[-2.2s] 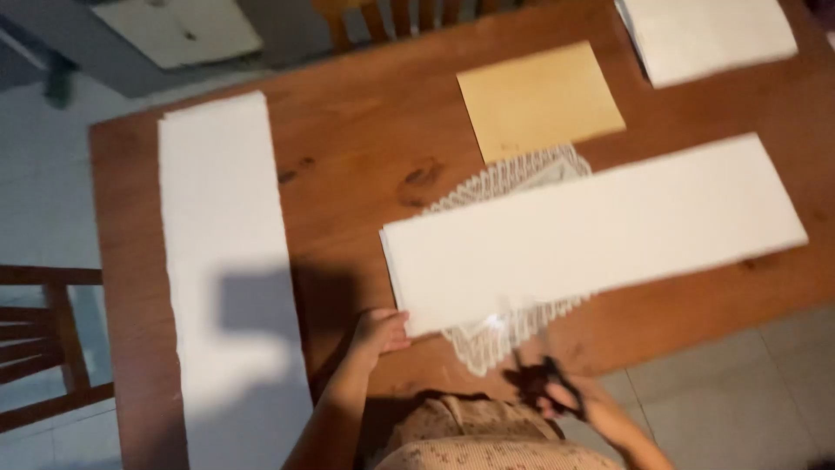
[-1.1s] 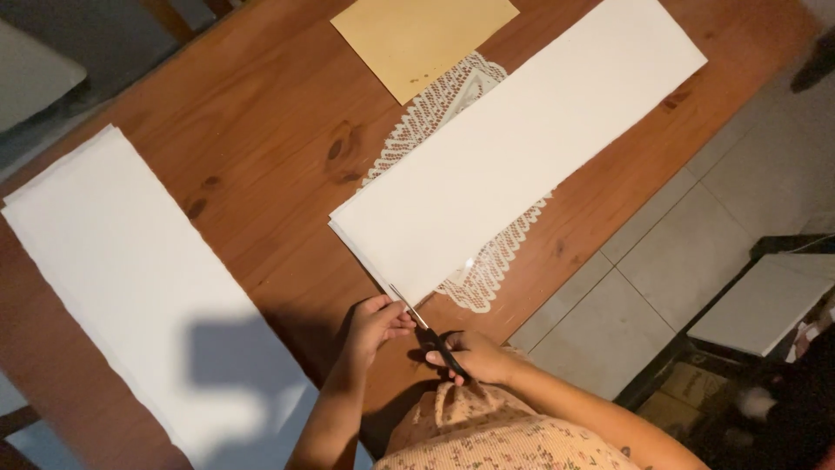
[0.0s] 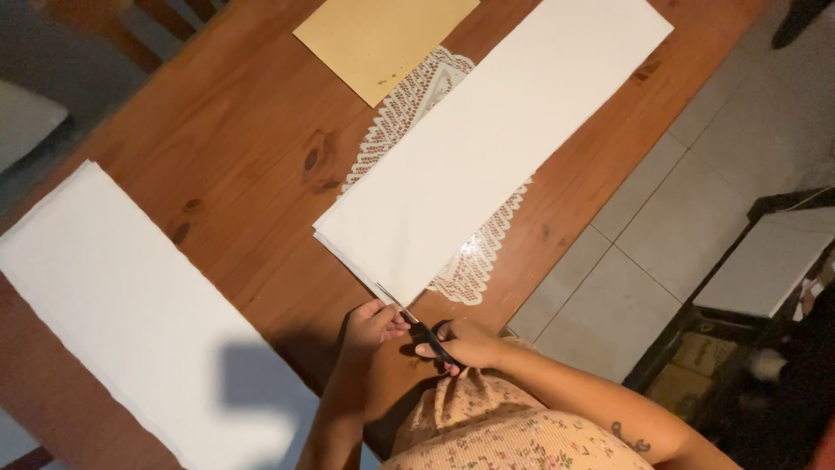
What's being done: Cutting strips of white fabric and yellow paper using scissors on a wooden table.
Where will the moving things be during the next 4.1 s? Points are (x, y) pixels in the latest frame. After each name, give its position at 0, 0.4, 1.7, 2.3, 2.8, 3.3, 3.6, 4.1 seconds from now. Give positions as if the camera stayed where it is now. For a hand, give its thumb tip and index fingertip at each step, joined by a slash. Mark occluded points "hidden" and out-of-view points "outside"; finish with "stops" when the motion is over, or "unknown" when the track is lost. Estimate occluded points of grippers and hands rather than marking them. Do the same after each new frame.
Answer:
scissors with black and red handles: (420, 329) (411, 322) (383, 301) (368, 288) (352, 275) (342, 269) (332, 262) (332, 265)
right hand: (412, 354)/(439, 359) (407, 347)/(431, 350) (387, 317)/(400, 337) (365, 301)/(392, 314) (345, 297)/(380, 307) (335, 284)/(372, 293) (320, 280)/(360, 289) (325, 284)/(355, 287)

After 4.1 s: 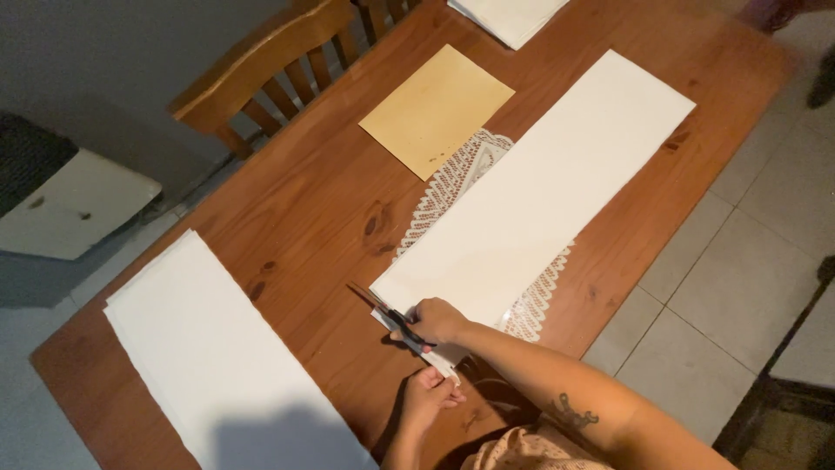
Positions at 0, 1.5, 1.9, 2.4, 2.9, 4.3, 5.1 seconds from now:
scissors with black and red handles: (394, 320) (748, 73) (726, 59) (714, 65) stops
long white fabric strip: (532, 198) (529, 214) (559, 179) (555, 190) (555, 192) (559, 181) (551, 190)
left hand: (453, 381)/(458, 380) (431, 346)/(429, 367) (451, 348)/(438, 355) (446, 353)/(444, 358) (435, 348)/(428, 352) (443, 269)/(407, 264) (435, 277)/(399, 272)
right hand: (387, 338)/(413, 342) (736, 103)/(745, 94) (724, 83)/(731, 75) (661, 82)/(668, 89) (655, 91)/(666, 89) (614, 92)/(606, 72) (487, 109)/(506, 79)

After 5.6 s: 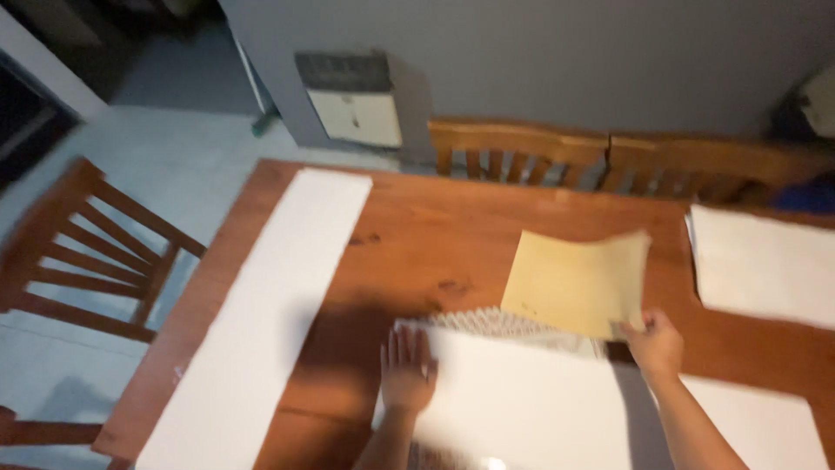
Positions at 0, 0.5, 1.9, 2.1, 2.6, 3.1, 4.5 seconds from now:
yellow paper sheet: (577, 283) (542, 366) (455, 387) stops
left hand: (435, 358)/(419, 327) (440, 395)/(425, 362) (390, 390)/(393, 355) (390, 393)/(394, 356) (390, 393)/(394, 357) (386, 394)/(392, 359) (510, 421)/(511, 394)
right hand: (620, 322)/(634, 326) (599, 435)/(621, 444) (504, 436)/(519, 434) (503, 436)/(518, 433) (510, 433)/(525, 433) (527, 442)/(540, 437) outside

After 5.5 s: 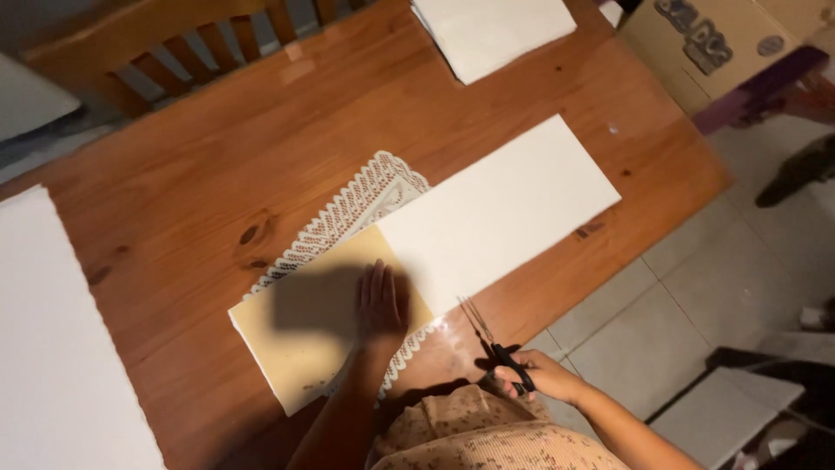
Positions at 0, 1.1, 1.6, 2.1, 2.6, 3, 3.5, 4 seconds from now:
scissors with black and red handles: (497, 351) (454, 356) (457, 355) (462, 353) (457, 346) (455, 341) (452, 337) (445, 326)
right hand: (495, 366)/(505, 385) (442, 372)/(463, 383) (446, 374)/(466, 384) (456, 372)/(461, 382) (462, 363)/(459, 368) (455, 360)/(455, 365) (444, 353)/(448, 354) (437, 344)/(442, 345)

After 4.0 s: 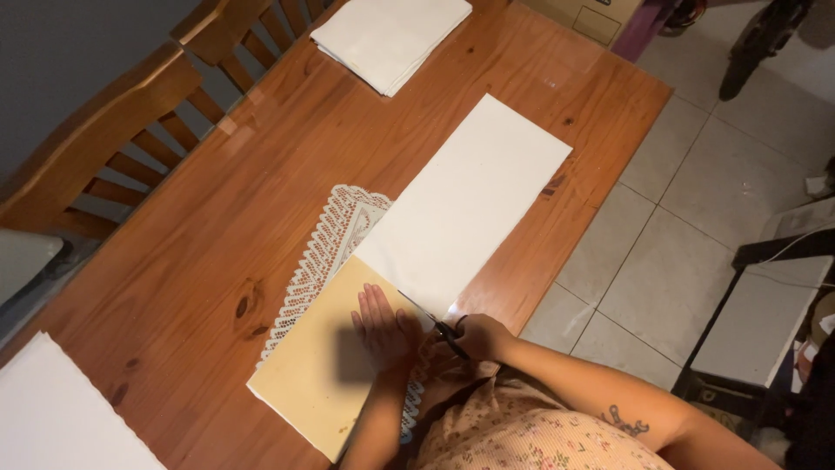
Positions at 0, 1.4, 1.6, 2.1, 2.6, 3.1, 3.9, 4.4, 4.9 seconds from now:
scissors with black and red handles: (442, 328) (425, 317) (420, 315) (420, 315) (409, 310) (402, 305) (398, 302) (390, 295) (383, 289)
left hand: (402, 312)/(376, 286) (396, 313)/(372, 290) (394, 313)/(371, 289) (393, 313)/(369, 290) (392, 314)/(368, 291) (392, 314)/(367, 290) (444, 345)/(429, 332) (454, 348)/(431, 311) (454, 348)/(435, 314)
right hand: (449, 346)/(456, 345) (424, 335)/(457, 336) (411, 331)/(449, 335) (407, 328)/(443, 335) (392, 324)/(429, 337) (388, 321)/(422, 330) (383, 323)/(419, 323) (376, 317)/(414, 318) (372, 309)/(407, 311)

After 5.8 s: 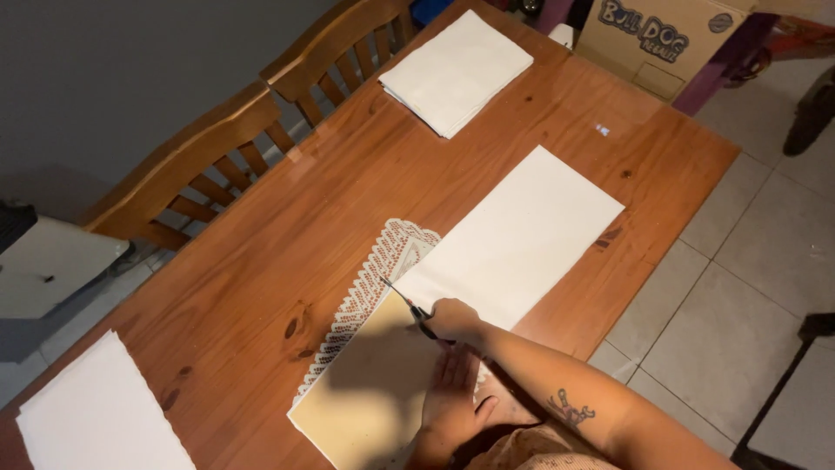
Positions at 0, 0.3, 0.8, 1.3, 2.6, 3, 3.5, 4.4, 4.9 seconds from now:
scissors with black and red handles: (416, 311) (415, 313) (365, 253) (380, 233) stops
yellow paper sheet: (376, 386) (376, 386) (376, 386) (385, 389) (376, 429) (447, 311) (490, 276) stops
left hand: (497, 400)/(473, 354) (496, 401)/(476, 355) (497, 402)/(475, 352) (340, 438)/(319, 449) outside (387, 363)/(381, 359) (433, 333)/(417, 313) (451, 337)/(423, 307) (451, 339)/(424, 309)
right hand: (401, 329)/(439, 341) (398, 327)/(434, 339) (371, 273)/(394, 272) (405, 234)/(399, 225) (420, 372)/(418, 330) (510, 279)/(504, 261) (534, 249)/(535, 234) stops

